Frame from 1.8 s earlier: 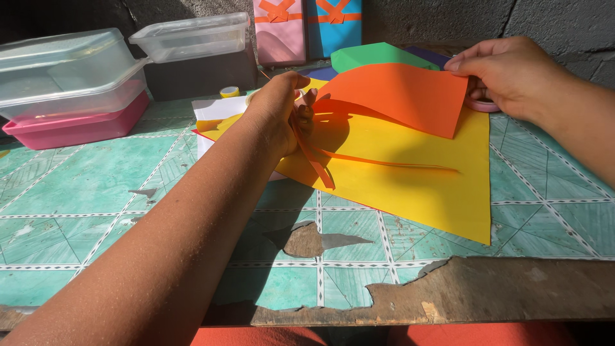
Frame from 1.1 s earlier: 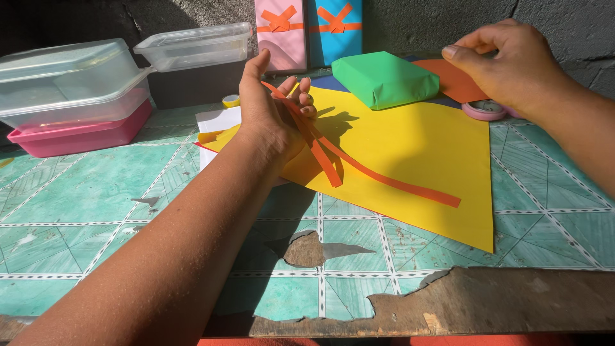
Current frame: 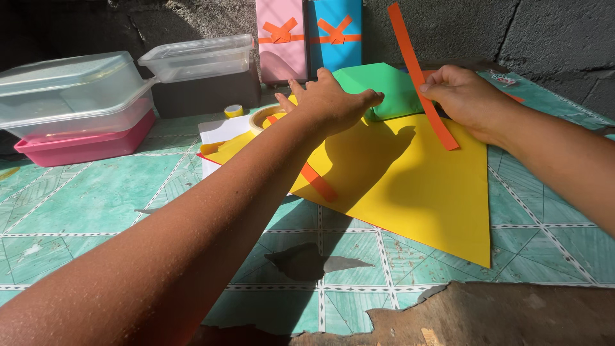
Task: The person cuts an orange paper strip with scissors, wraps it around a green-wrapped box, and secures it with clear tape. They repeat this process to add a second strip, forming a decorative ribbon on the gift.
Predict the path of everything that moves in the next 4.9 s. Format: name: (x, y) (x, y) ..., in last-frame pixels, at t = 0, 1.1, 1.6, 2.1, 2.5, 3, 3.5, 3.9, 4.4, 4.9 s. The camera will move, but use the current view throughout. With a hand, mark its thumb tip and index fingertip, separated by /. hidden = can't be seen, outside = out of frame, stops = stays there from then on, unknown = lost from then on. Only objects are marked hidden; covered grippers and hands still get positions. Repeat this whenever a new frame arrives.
long orange paper strip: (420, 81) (393, 108) (397, 113) (393, 120) (391, 122) (390, 122) (391, 123) (384, 87) (389, 68) (388, 65)
green wrapped box: (382, 89) (382, 89) (382, 89) (382, 89) (382, 89) (382, 89) (382, 89) (386, 106) (391, 85) (390, 87)
left hand: (376, 99)/(336, 85) (368, 117)/(352, 118) (349, 114)/(335, 118) (345, 122)/(336, 125) (344, 132)/(330, 133) (347, 133)/(327, 135) (353, 124)/(328, 128) (359, 102)/(331, 121) (356, 93)/(355, 100) (349, 88)/(354, 98)
right hand: (422, 87)/(421, 89) (414, 101)/(408, 109) (444, 99)/(453, 113) (447, 113)/(456, 126) (440, 121)/(452, 137) (437, 134)/(451, 140) (437, 136)/(446, 140) (429, 94)/(427, 103) (437, 72)/(419, 74) (437, 66)/(412, 81)

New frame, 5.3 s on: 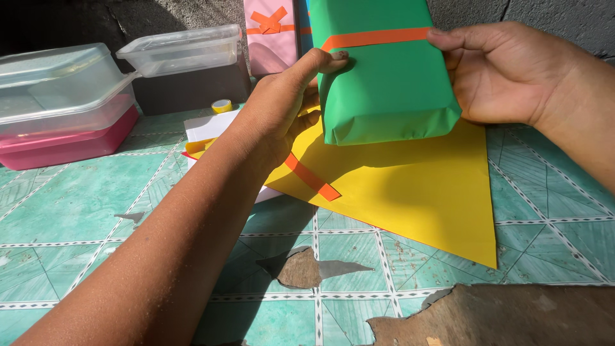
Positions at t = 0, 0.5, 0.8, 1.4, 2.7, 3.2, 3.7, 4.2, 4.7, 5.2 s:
long orange paper strip: (379, 37) (375, 63) (377, 73) (376, 76) (377, 68) (391, 97) (389, 104) (374, 111) stops
green wrapped box: (382, 62) (378, 84) (389, 104) (387, 101) (385, 102) (393, 140) stops
left hand: (336, 62)/(347, 73) (326, 82)/(341, 90) (336, 91)/(333, 109) (348, 99)/(329, 103) (340, 99)/(328, 102) (357, 116)/(363, 111) (327, 83)/(318, 79) (252, 80)/(252, 82) (266, 110)/(260, 104) (282, 136)/(251, 102)
right hand: (436, 36)/(411, 52) (428, 63)/(403, 76) (426, 68)/(404, 76) (427, 66)/(412, 78) (424, 58)/(408, 71) (420, 84)/(426, 97) (415, 83)/(421, 86) (415, 95)/(409, 90) (411, 98)/(406, 94) (409, 103)/(406, 99)

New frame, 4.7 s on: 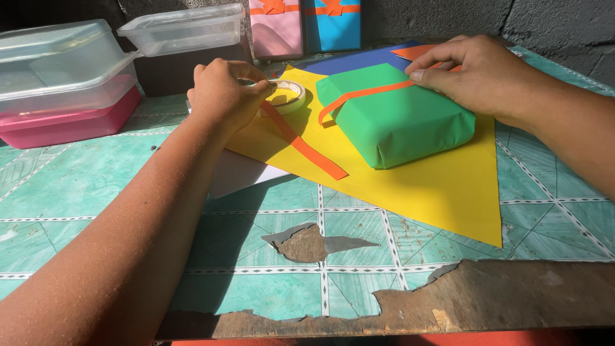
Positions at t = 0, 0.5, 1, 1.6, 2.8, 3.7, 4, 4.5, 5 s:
roll of tape: (281, 97) (281, 97) (277, 97) (285, 89) (298, 92) (312, 67) (312, 69) (313, 73) (301, 75)
pink-handled scissors: hidden hidden hidden hidden (473, 83) (358, 16) (342, 20) (338, 21) (313, 30)
left hand: (272, 90)/(265, 84) (287, 117)/(256, 83) (273, 120)/(241, 108) (280, 97)/(252, 97) (291, 103)/(274, 100) (278, 79)/(280, 90) (279, 81)/(282, 94) (277, 86)/(280, 98) (250, 79)/(256, 91)
right hand: (418, 79)/(414, 75) (416, 83)/(414, 80) (414, 78)/(412, 76) (438, 72)/(441, 72) (476, 85)/(499, 89) (358, 49)/(373, 37) (339, 54)/(350, 41) (339, 58)/(344, 48) (334, 51)/(332, 36)

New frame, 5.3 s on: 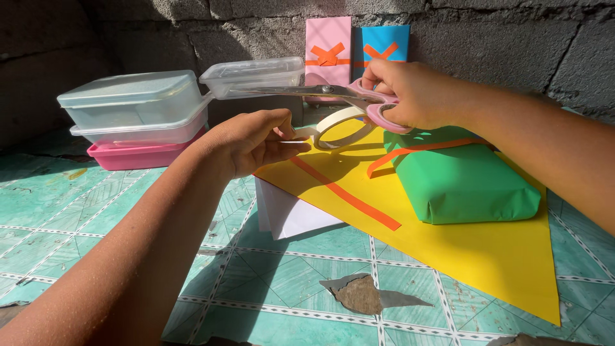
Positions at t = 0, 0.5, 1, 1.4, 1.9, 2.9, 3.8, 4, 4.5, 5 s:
roll of tape: (344, 129) (325, 119) (294, 89) (325, 94) (342, 89) (355, 96) (352, 102) (344, 120) (264, 144) (264, 143)
pink-handled scissors: (354, 94) (356, 86) (391, 149) (378, 166) (372, 163) (368, 162) (362, 164) (365, 162) (354, 182) (380, 201)
small piece of tape: hidden hidden hidden hidden hidden hidden hidden (293, 113) (316, 109) (340, 106)
left hand: (290, 124)/(293, 136) (273, 120)/(293, 127) (247, 96)/(253, 103) (266, 106)/(270, 109) (280, 102)/(298, 102) (292, 114)/(317, 109) (287, 112)/(310, 110) (275, 112)/(295, 113) (257, 133)/(261, 141) (322, 110)/(327, 109)
right hand: (380, 119)/(373, 93) (372, 104)/(375, 91) (437, 128)/(416, 194) (415, 150)/(401, 206) (398, 147)/(398, 198) (406, 117)/(387, 197) (392, 131)/(401, 207) (402, 120)/(392, 209) (352, 196)/(372, 220) (371, 142)/(366, 137)

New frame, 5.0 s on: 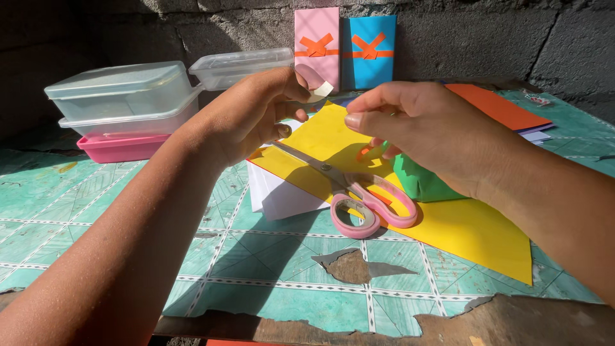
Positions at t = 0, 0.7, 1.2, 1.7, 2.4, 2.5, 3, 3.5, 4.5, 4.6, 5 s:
long orange paper strip: (365, 151) (365, 151) (427, 119) (431, 124) (438, 123) (444, 126) (426, 98) (414, 74) (410, 163) (408, 158) (404, 167)
green wrapped box: (428, 176) (428, 176) (428, 176) (428, 176) (468, 143) (466, 148) (449, 114) (422, 64) (418, 125) stops
small piece of tape: (321, 91) (416, 112) (457, 87) (469, 103) (479, 104) (477, 106) (487, 81) (467, 60) (436, 79) (426, 77) (417, 96)
left hand: (303, 96)/(308, 95) (385, 105)/(392, 121) (378, 119)/(375, 122) (414, 136)/(387, 135) (432, 133)/(397, 145) (432, 130)/(392, 142) (408, 117)/(386, 130) (393, 91)/(388, 75) (382, 148)/(392, 134) (392, 143)/(388, 129) (380, 142)/(391, 130)
right hand: (351, 126)/(347, 122) (438, 105)/(431, 111) (458, 114)/(466, 92) (459, 125)/(477, 106) (453, 117)/(481, 110) (450, 122)/(482, 107) (458, 105)/(482, 88) (464, 93)/(460, 70) (441, 118)/(440, 83) (430, 117)/(437, 83) (411, 139)/(423, 102)

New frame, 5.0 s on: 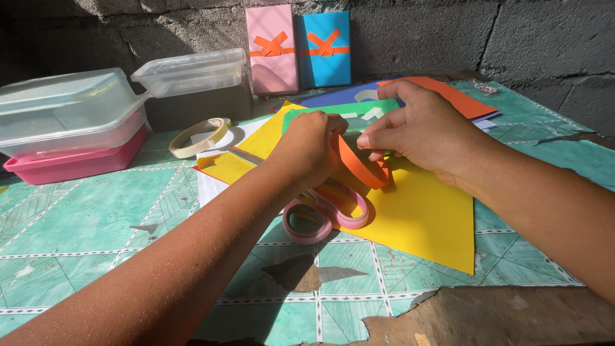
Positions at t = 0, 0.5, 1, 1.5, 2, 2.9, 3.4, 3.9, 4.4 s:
long orange paper strip: (357, 165) (370, 144) (393, 54) (357, 42) (370, 70) (357, 79) (358, 68) (362, 66) (338, 74)
green wrapped box: (354, 123) (352, 122) (350, 72) (375, 90) (360, 83) (352, 96) (347, 87) (344, 78) (351, 43)
small piece of tape: (366, 95) (372, 90) (414, 8) hidden hidden (419, 52) (419, 48) (430, 39) (449, 54)
left hand: (336, 141)/(347, 128) (351, 160)/(341, 115) (341, 60)/(335, 54) (336, 36)/(348, 79) (320, 58)/(332, 67) (325, 82)/(333, 92) (312, 69)/(321, 79) (315, 58)/(325, 64) (335, 81)/(337, 40)
right hand: (362, 138)/(374, 100) (367, 136)/(380, 96) (412, 50)/(426, 9) (361, 37)/(371, 10) (405, 65)/outside (400, 71)/(419, 56) (415, 71)/(423, 52) (414, 74)/(440, 44) (431, 81)/(454, 59)

